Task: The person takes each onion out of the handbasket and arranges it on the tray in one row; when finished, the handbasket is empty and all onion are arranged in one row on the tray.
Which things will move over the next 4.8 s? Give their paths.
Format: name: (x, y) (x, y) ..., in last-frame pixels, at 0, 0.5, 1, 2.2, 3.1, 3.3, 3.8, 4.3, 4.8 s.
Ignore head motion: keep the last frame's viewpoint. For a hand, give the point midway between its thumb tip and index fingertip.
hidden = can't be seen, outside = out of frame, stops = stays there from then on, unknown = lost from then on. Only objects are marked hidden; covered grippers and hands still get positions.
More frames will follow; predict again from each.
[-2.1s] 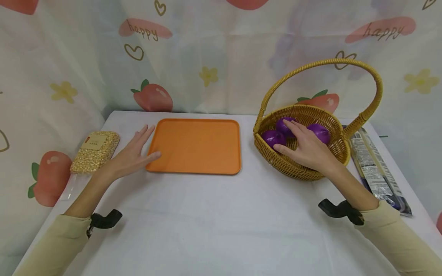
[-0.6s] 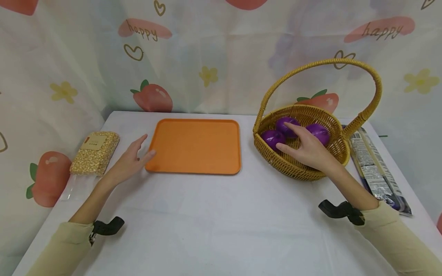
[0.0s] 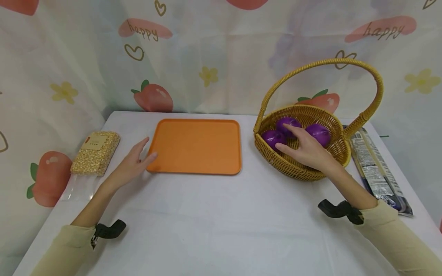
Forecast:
left hand: (161, 146) (164, 149) (166, 150) (169, 153) (172, 157) (172, 158) unknown

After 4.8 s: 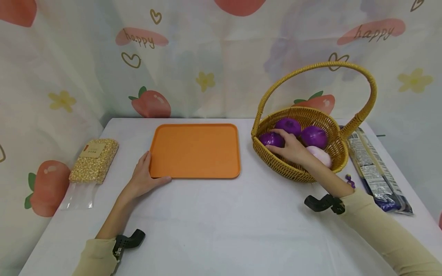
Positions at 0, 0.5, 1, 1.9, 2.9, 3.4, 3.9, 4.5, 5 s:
purple onion: (272, 141) (273, 140) (275, 140) (279, 130) (283, 128) (286, 126) (285, 130) (283, 135) (279, 137)
right hand: (276, 138) (277, 137) (279, 135) (286, 126) (291, 123) (292, 121) (291, 123) (286, 127) (281, 131)

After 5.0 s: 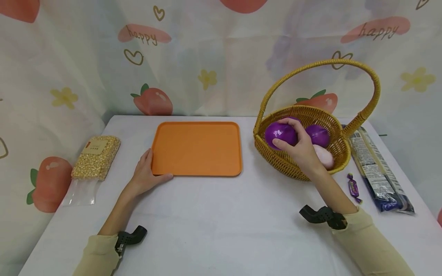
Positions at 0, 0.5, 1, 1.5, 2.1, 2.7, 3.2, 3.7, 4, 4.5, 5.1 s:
purple onion: (281, 136) (272, 139) (261, 145) (250, 150) (241, 154) (231, 154) (226, 156) (220, 157) (214, 156) (207, 152) (201, 144)
right hand: (283, 129) (275, 135) (263, 142) (251, 147) (240, 152) (231, 152) (227, 153) (220, 153) (215, 152) (208, 147) (202, 140)

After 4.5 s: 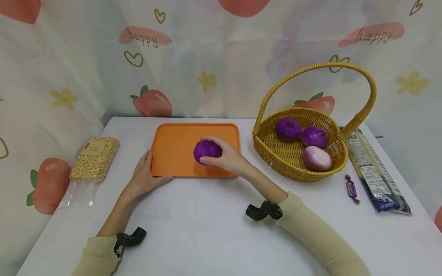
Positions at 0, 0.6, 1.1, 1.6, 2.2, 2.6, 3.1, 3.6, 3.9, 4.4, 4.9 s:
purple onion: (207, 153) (201, 145) (193, 140) (188, 137) (179, 131) stops
right hand: (208, 148) (202, 141) (195, 136) (190, 133) (181, 127) stops

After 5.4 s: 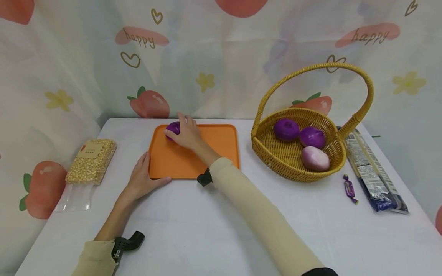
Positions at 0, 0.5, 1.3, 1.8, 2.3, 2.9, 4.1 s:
right hand: (180, 122) (185, 119) (190, 125) (193, 133) (198, 138) (214, 142) (260, 141)

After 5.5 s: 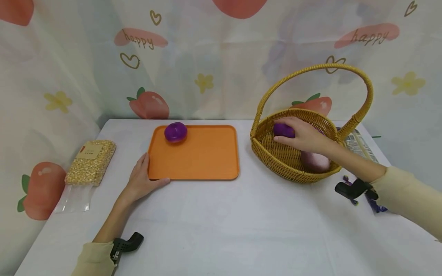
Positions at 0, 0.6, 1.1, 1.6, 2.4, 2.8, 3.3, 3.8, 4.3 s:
purple onion: (285, 131) (285, 131) (285, 131) (284, 130) (283, 130) (283, 130) (283, 126) (284, 118) (285, 118)
right hand: (282, 131) (286, 127) (289, 124) (287, 127) (285, 127) (285, 128) (284, 122) (286, 113) (288, 111)

